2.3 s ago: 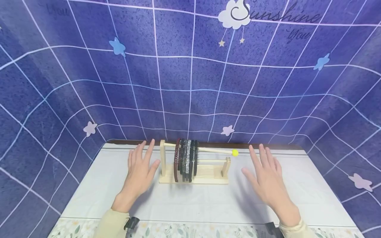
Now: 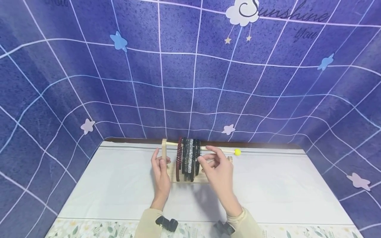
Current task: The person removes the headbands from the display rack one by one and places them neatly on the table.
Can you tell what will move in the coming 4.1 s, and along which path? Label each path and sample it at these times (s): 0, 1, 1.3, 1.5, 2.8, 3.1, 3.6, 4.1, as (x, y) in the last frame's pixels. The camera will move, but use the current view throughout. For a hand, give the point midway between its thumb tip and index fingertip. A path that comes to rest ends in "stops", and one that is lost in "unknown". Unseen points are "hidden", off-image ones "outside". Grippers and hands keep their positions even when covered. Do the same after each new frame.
thin black toothed headband: (198, 157) (202, 156) (205, 155) (208, 153) (220, 148) (222, 147) (229, 145) (237, 143)
right hand: (198, 153) (198, 152) (203, 150) (206, 150) (222, 145) (225, 144) (233, 143) (240, 142)

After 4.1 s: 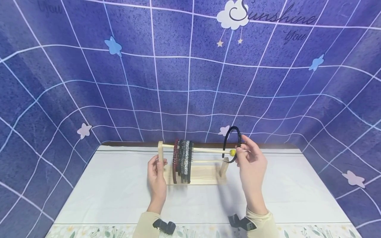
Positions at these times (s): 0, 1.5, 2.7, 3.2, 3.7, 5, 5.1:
thin black toothed headband: (232, 144) (250, 148) (251, 164) (247, 166) (245, 168) (241, 175) (241, 175)
right hand: (236, 142) (251, 150) (253, 171) (251, 178) (250, 180) (247, 187) (247, 187)

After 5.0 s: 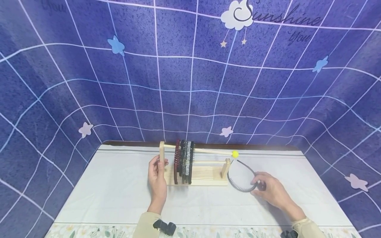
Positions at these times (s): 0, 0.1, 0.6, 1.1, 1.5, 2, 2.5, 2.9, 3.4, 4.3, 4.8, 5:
right hand: (248, 189) (248, 188) (248, 188) (253, 179) (254, 175) (251, 171) (243, 170) (232, 170) (220, 169) (202, 166) (195, 162) (193, 159)

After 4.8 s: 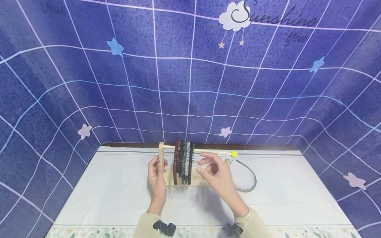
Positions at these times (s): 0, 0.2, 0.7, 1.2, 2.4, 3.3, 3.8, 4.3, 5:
thick black toothed headband: (191, 163) (191, 163) (191, 163) (191, 162) (195, 159) (199, 152) (201, 148) (202, 146) (206, 144)
right hand: (194, 162) (193, 160) (189, 155) (187, 154) (191, 154) (198, 152) (201, 149) (203, 148) (205, 146)

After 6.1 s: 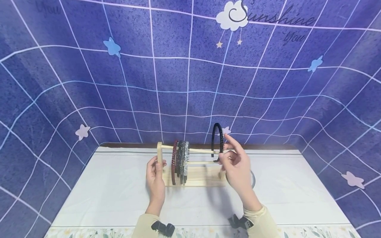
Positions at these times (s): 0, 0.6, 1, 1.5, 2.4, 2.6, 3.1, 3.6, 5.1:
thick black toothed headband: (217, 142) (226, 141) (230, 141) (236, 142) (246, 147) (250, 150) (255, 153) (257, 155) (266, 163)
right hand: (218, 145) (227, 145) (231, 144) (238, 145) (246, 152) (248, 154) (253, 157) (257, 157) (269, 172)

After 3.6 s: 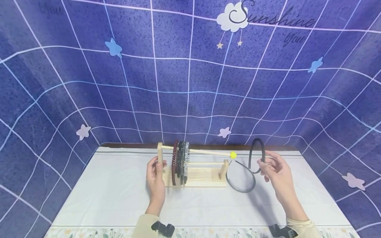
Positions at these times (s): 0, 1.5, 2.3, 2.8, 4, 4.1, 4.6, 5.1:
thick black toothed headband: (257, 156) (266, 164) (270, 169) (272, 173) (271, 177) stops
right hand: (258, 158) (269, 173) (277, 182) (279, 184) (277, 189) (277, 189) (278, 184) (279, 176)

